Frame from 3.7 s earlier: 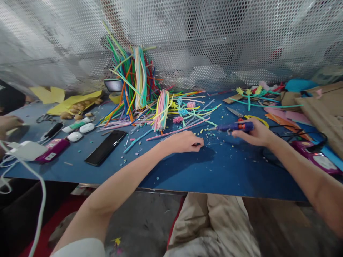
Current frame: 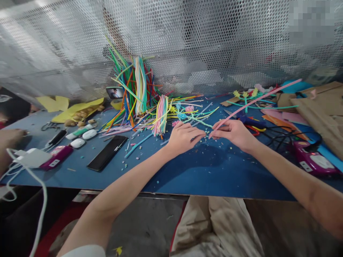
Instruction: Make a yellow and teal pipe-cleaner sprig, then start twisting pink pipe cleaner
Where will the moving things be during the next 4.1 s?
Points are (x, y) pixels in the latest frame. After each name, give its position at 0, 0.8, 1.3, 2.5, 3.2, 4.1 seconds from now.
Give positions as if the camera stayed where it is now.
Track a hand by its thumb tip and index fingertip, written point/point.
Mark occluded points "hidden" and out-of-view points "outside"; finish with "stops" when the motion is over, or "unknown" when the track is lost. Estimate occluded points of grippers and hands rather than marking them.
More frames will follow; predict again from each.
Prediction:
long pink pipe cleaner: (253, 101) (244, 112) (240, 115) (229, 111) (268, 123) (234, 116)
right hand: (213, 134)/(213, 130) (211, 135)/(208, 135) (209, 136)/(206, 137) (208, 137)/(207, 139) stops

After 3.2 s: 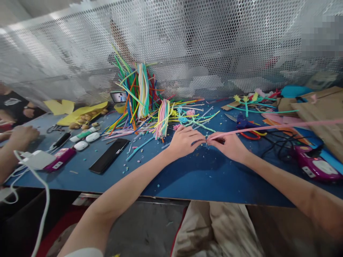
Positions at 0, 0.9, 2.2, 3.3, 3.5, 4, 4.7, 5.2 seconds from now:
long pink pipe cleaner: (268, 128) (235, 120) (262, 153) (261, 165) (245, 185) (270, 142) (230, 182) (237, 183)
right hand: (210, 142)/(208, 143) (210, 139)/(209, 143) (211, 140)/(209, 140) (212, 142)/(209, 142) (213, 144)/(208, 142) (212, 141)/(208, 136) (226, 127)/(222, 128) (225, 128)/(221, 131)

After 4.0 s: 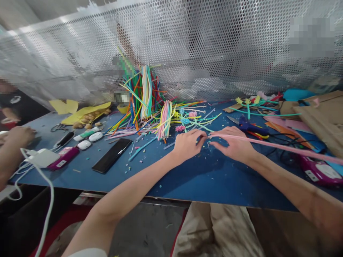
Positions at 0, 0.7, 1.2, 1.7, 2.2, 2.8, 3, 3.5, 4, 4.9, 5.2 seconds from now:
long pink pipe cleaner: (273, 145) (232, 184) (239, 186) (244, 176) (261, 150) (233, 186) (241, 191) stops
left hand: (206, 138)/(205, 138) (202, 138)/(203, 139) (202, 141)/(203, 140) (201, 139)/(202, 139) (200, 139)/(202, 139) (207, 139)/(209, 138) (209, 140)/(211, 138) (210, 141)/(211, 139) (208, 142)/(210, 141) (203, 136)/(203, 137) (200, 134)/(201, 137)
right hand: (214, 143)/(211, 137) (228, 129)/(224, 130) (227, 130)/(224, 132) (227, 129)/(225, 133) (224, 133)/(223, 135) (215, 135)/(215, 135) (213, 138)/(214, 140) (214, 138)/(214, 141) (213, 140)/(214, 142) (214, 138)/(213, 139) (217, 134)/(215, 134)

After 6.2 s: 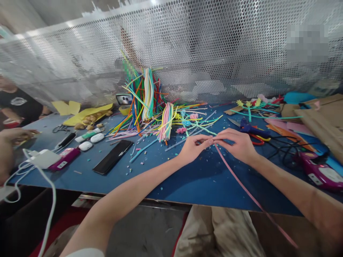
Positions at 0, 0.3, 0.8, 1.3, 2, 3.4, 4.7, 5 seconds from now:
long pink pipe cleaner: (247, 191) (246, 193) (244, 194) (242, 196) (241, 198) (239, 204) stops
left hand: (213, 142)/(214, 141) (213, 143)/(214, 142) (213, 143)/(215, 143) (213, 142)/(216, 144) (212, 150)/(220, 140) stops
right hand: (218, 143)/(214, 141) (218, 142)/(217, 142) (218, 140)/(219, 142) (219, 141)/(218, 142) (225, 141)/(221, 139) (222, 142)/(218, 142) (222, 139)/(220, 141) (223, 139)/(221, 141)

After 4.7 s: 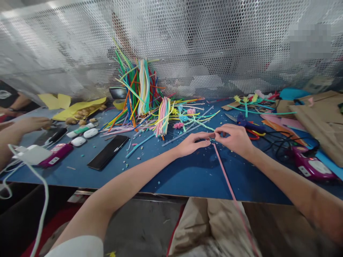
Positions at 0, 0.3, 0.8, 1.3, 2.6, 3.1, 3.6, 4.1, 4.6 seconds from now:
left hand: (211, 144)/(217, 136) (211, 144)/(217, 137) (210, 143)/(217, 138) (211, 146)/(219, 140) (209, 141)/(209, 140) (207, 137)/(207, 138) (205, 135)/(205, 136) (203, 130)/(202, 134) (208, 137)/(209, 137)
right hand: (219, 134)/(216, 136) (220, 134)/(218, 136) (219, 135)/(217, 135) (218, 138)/(219, 139) (214, 139)/(211, 141) (214, 141)/(206, 138) (215, 145)/(205, 136) (219, 137)/(217, 138) (212, 134)/(215, 142)

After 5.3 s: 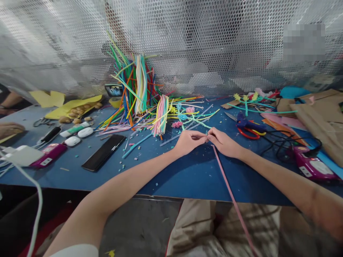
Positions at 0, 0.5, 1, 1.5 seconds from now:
long pink pipe cleaner: (233, 198) (233, 198) (233, 198) (232, 187)
left hand: (208, 140)/(209, 139) (207, 138)/(207, 139) (201, 129)/(198, 137) (205, 137)/(207, 131)
right hand: (209, 136)/(209, 139) (212, 132)/(210, 138) (221, 147)/(222, 148) (221, 132)/(222, 133)

